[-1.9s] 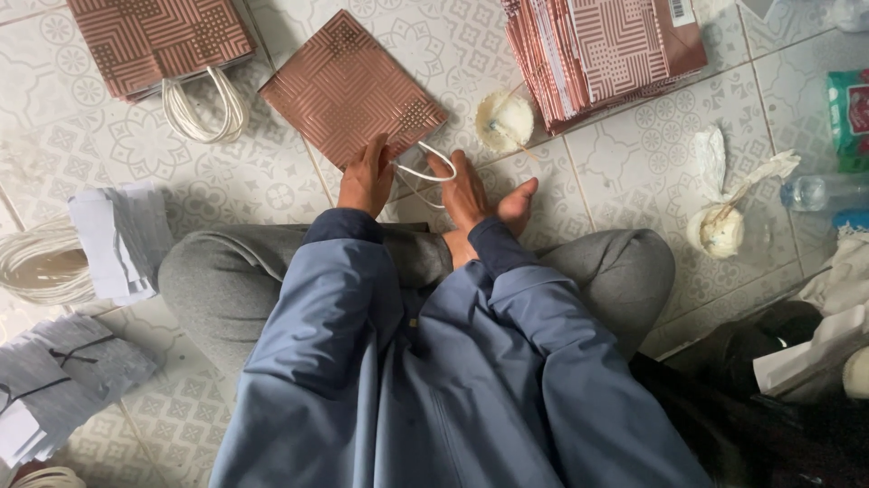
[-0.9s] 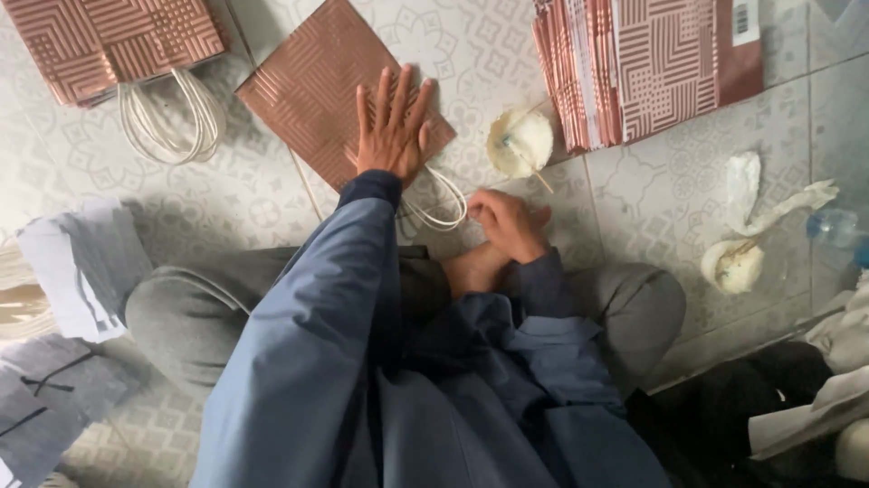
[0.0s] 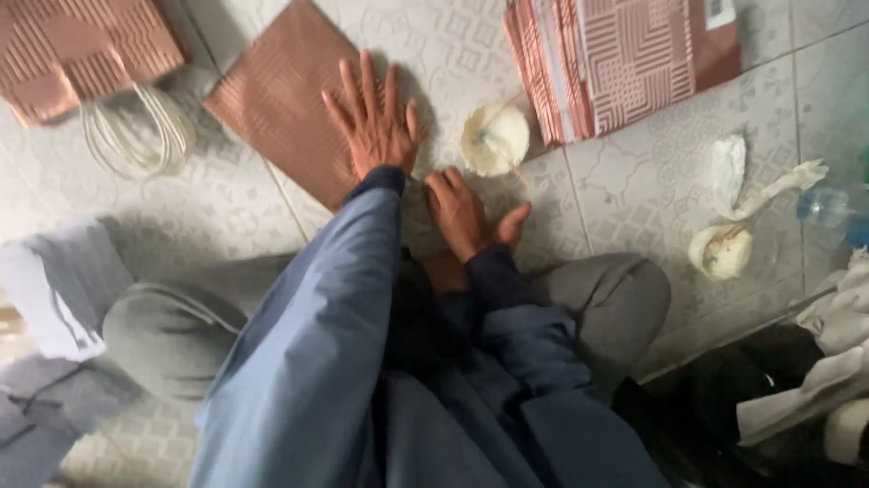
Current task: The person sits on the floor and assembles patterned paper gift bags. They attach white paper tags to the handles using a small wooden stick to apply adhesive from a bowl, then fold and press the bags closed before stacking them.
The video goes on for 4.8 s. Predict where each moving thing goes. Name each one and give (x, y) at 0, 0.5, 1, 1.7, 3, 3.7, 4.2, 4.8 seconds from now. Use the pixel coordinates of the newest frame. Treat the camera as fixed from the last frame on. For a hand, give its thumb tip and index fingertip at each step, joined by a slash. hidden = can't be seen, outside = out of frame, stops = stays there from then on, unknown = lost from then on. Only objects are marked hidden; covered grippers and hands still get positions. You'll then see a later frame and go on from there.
copper patterned gift bag with white handles: (310, 104) (317, 106) (310, 113) (310, 111) outside outside stops
left hand: (414, 106)/(391, 68) (399, 116)/(383, 72) (378, 145)/(362, 104) (362, 141)/(335, 108) (18, 118)/outside (6, 100)/outside (532, 90)/(530, 29) (587, 113)/(615, 58)
right hand: (425, 194)/(425, 193) (427, 191)/(420, 189) (391, 155)/(383, 125) (350, 140)/(342, 91) (190, 11)/outside (171, 51)/outside (715, 66)/(750, 23) (736, 62)/(766, 39)

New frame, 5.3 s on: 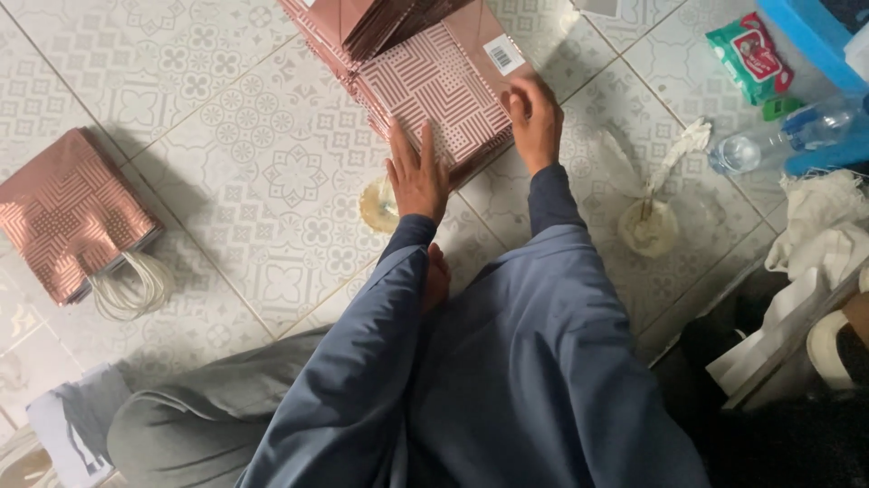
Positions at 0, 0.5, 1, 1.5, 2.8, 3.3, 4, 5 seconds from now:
flat copper patterned bag with barcode: (445, 84) (450, 82) (455, 86) (453, 86) (440, 104) (456, 90) (268, 204) (240, 282)
flat copper patterned bag with barcode: hidden hidden hidden hidden hidden (408, 135) (451, 99) (451, 99)
left hand: (441, 163)/(427, 122) (443, 161)/(424, 124) (443, 160)/(425, 125) (441, 161)/(424, 126) (388, 157)/(348, 130) (377, 143)/(355, 115) (265, 267)/(255, 258) (91, 431)/(28, 447)
right hand: (518, 94)/(516, 80) (539, 92)/(547, 78) (545, 88)/(579, 61) (540, 89)/(549, 82) (486, 115)/(472, 101) (509, 110)/(479, 97) (320, 180)/(324, 148) (110, 326)/(89, 319)

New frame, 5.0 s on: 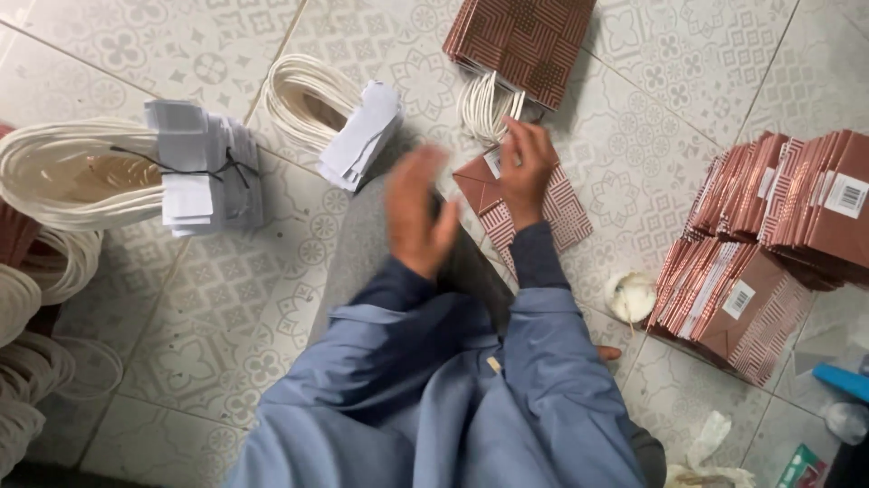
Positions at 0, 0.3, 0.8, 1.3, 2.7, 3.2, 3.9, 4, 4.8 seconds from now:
white cord handle with paper tag: hidden (351, 124) (358, 128) (441, 139) (599, 266) (593, 267) (583, 280) (578, 284) (561, 264)
left hand: (461, 198)/(442, 157) (374, 185)/(324, 150) (362, 181)/(329, 154) (442, 176)/(428, 161) (574, 290)/(566, 282) (567, 289)/(560, 280) (553, 290)/(548, 278) (543, 291)/(541, 276) (548, 274)/(540, 271)
right hand: (505, 138)/(507, 117) (392, 121)/(409, 82) (395, 118)/(407, 90) (494, 154)/(512, 126) (637, 288)/(635, 289) (619, 295)/(621, 292) (594, 304)/(606, 299) (590, 306)/(604, 297) (623, 333)/(652, 325)

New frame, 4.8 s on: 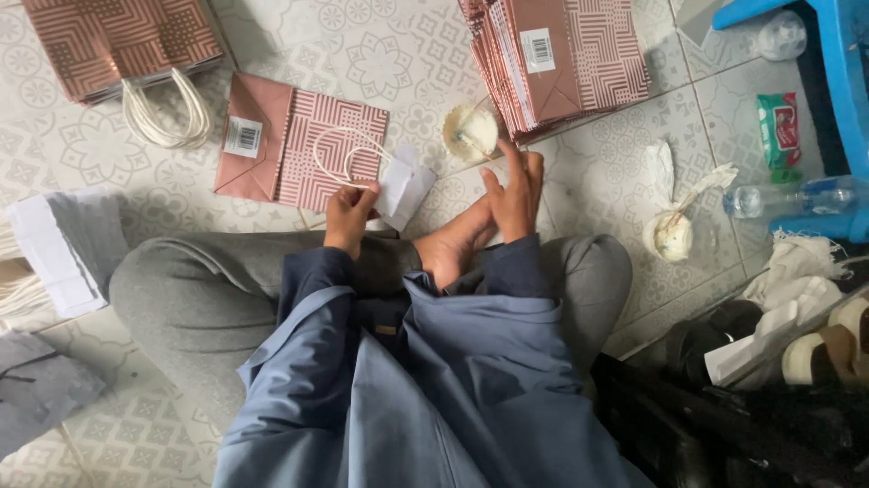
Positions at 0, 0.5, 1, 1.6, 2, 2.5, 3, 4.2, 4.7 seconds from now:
small wooden glue stick: (478, 145) (480, 136) (483, 126) (482, 127) (498, 131) (442, 168) (416, 170) stops
left hand: (379, 186)/(377, 189) (411, 189)/(393, 163) (468, 171)/(434, 111) (467, 170)/(433, 111) (468, 180)/(434, 110) (362, 187)/(360, 181) (372, 175)/(372, 180) stops
right hand: (481, 172)/(494, 144) (482, 139)/(479, 130) (491, 134)/(487, 124) (488, 134)/(482, 126) (518, 138)/(516, 129) (453, 166)/(450, 159) (438, 177)/(431, 171) stops

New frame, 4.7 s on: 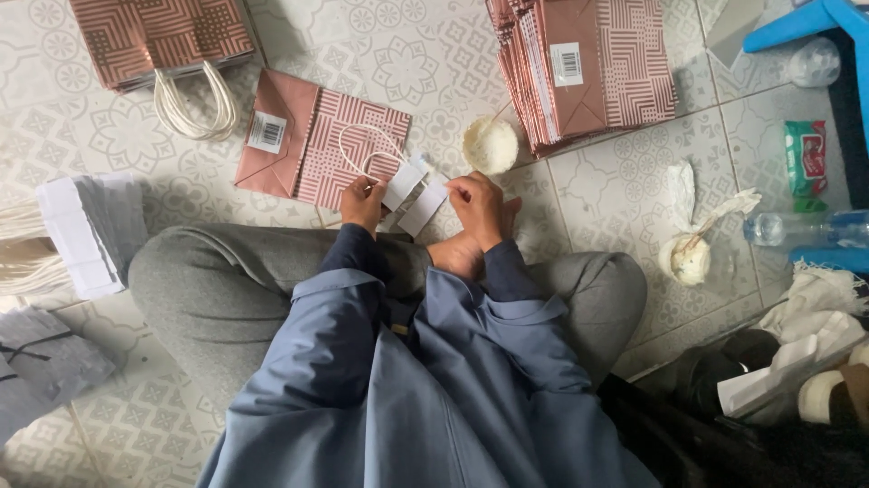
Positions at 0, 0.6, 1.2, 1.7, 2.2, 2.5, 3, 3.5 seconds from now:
white cord handle with paper tag: (392, 171) (391, 171) (392, 167) (393, 166) (390, 175) (388, 173) (390, 166) (410, 84)
small wooden glue stick: (434, 176) (416, 200) (415, 205) (417, 202) (424, 194) (430, 170) (430, 181) (503, 153)
left hand: (382, 182)/(382, 184) (383, 184)/(381, 186) (383, 183)/(380, 184) (383, 183)/(382, 183) (383, 183)/(379, 180) (383, 184)/(380, 183) (383, 183)/(380, 181) (401, 93)/(404, 97)
right hand: (451, 193)/(446, 187) (442, 208)/(434, 204) (441, 207)/(433, 203) (444, 205)/(437, 203) (445, 196)/(442, 193) (445, 189)/(442, 187) (455, 193)/(449, 190) (522, 159)/(520, 154)

